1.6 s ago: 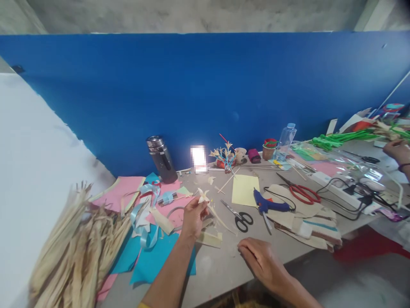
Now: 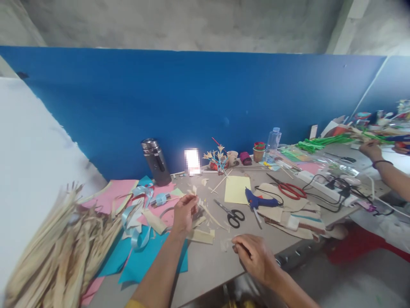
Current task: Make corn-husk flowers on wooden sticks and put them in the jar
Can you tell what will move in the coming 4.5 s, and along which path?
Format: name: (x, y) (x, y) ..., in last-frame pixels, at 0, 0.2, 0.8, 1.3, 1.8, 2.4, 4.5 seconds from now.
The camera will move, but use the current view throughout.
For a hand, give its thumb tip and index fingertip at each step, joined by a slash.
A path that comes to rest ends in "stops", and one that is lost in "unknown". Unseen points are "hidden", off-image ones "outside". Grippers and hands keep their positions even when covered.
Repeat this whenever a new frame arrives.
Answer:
small corn-husk flower: (193, 192) (193, 191) (201, 195) (204, 196) (209, 199) (207, 199) (187, 196)
left hand: (200, 197)/(195, 198) (200, 198)/(196, 199) (202, 197)/(200, 202) (205, 202)/(204, 206) (206, 202)/(207, 204) (207, 203)/(208, 205) (191, 198)/(187, 199)
right hand: (240, 244)/(233, 246) (240, 243)/(233, 246) (238, 246)/(234, 248) (235, 200)/(231, 206) (212, 197)/(215, 203) (213, 199)/(215, 203) unknown

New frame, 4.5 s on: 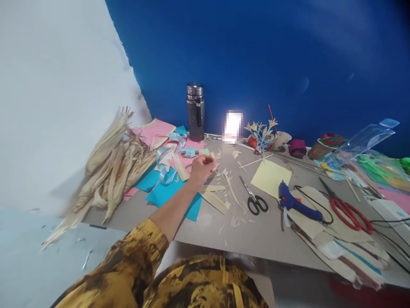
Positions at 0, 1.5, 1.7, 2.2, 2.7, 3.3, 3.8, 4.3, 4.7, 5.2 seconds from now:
small corn-husk flower: (215, 159) (225, 164) (226, 164) (226, 165) (225, 160) (222, 159) (226, 170) (224, 178) (223, 185) (225, 184)
thin pale stem stick: hidden hidden hidden hidden (297, 168) (261, 153) (262, 162) (249, 165) (265, 160) (265, 161)
left hand: (218, 162)/(214, 162) (224, 168)/(221, 170) (225, 168)/(222, 170) (223, 169)/(221, 170) (224, 167)/(221, 168) (220, 164)/(218, 165) (229, 167)/(228, 163) (231, 169)/(231, 166) (220, 169)/(227, 169) (224, 179)/(223, 183)

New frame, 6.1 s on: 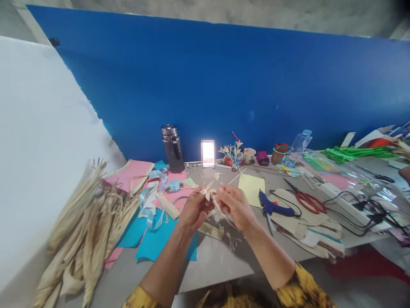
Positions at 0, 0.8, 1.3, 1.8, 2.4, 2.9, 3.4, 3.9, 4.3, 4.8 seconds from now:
small corn-husk flower: (208, 193) (209, 192) (207, 186) (202, 177) (202, 178) (211, 183) (205, 182) (205, 182) (207, 186) (210, 179)
thin pale stem stick: (220, 211) (219, 213) (224, 211) (247, 221) (243, 228) (230, 219) (231, 220) (233, 221) (249, 218) (271, 214)
left hand: (208, 190)/(206, 194) (213, 196)/(212, 201) (211, 191)/(207, 198) (210, 183)/(208, 185) (205, 183)/(203, 184) (216, 190)/(215, 191) (210, 189)/(211, 189) (210, 187)/(210, 189) (212, 191)/(207, 193) (210, 185)/(210, 184)
right hand: (216, 191)/(218, 200) (212, 192)/(217, 199) (219, 192)/(217, 193) (249, 224)/(241, 218) (247, 231)/(240, 230) (233, 223)/(226, 220) (234, 220)/(228, 220) (236, 223)/(230, 223) (251, 216)/(246, 217) (271, 206)/(267, 211)

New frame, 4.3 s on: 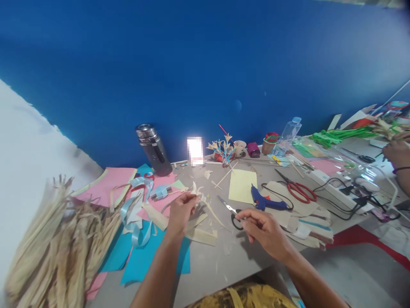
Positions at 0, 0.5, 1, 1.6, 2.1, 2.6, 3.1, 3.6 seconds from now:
small corn-husk flower: (195, 191) (200, 180) (194, 185) stops
thin pale stem stick: (241, 222) (263, 214) (266, 207) (239, 203) (217, 208) (215, 209) stops
left hand: (200, 196)/(196, 199) (200, 187)/(199, 186) (185, 192)/(184, 193) (242, 194)/(237, 196) (220, 181)/(216, 188) (217, 180)/(214, 185) (215, 181)/(212, 188) (215, 182)/(211, 190)
right hand: (243, 221)/(238, 221) (264, 207)/(259, 210) (268, 196)/(266, 201) (239, 186)/(241, 190) (232, 159)/(236, 163) (232, 162)/(234, 167) unknown

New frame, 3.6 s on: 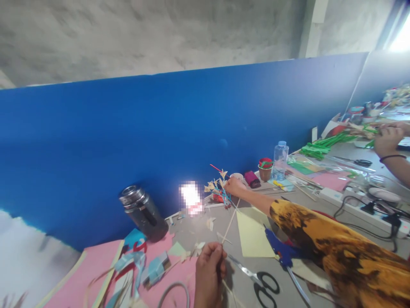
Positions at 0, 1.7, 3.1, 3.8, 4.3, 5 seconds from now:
thin pale stem stick: (229, 289) hidden outside outside outside outside
husk flower sprig with blue stem: (223, 186) (190, 133) (212, 200) (212, 201) (214, 204) (218, 201)
left hand: (223, 243)/(221, 254) (214, 238)/(215, 243) (217, 237)/(218, 238) (221, 238)/(221, 238) (229, 238)/(229, 243) (236, 252)/(235, 251)
right hand: (223, 183)/(225, 181) (189, 132)/(200, 141) (213, 208)/(218, 212) (215, 208)/(222, 214) (216, 209)/(224, 215) (220, 205)/(231, 212)

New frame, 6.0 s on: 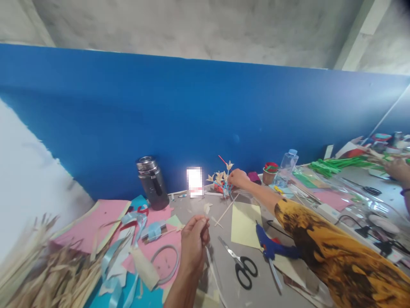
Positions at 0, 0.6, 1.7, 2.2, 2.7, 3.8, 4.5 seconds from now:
thin pale stem stick: (213, 269) (217, 287) (226, 297) (222, 293) (226, 299) (225, 289) (224, 294)
red-handled scissors: hidden hidden (303, 225) hidden hidden (271, 282) (265, 291)
left hand: (207, 218)/(207, 224) (211, 220)/(210, 220) (231, 239)/(230, 240) (227, 235)/(226, 237) (229, 238)/(228, 242) (233, 243)/(235, 242) (243, 238)/(239, 241)
right hand: (224, 175)/(225, 172) (266, 213)/(269, 221) (307, 228)/(314, 232) unknown

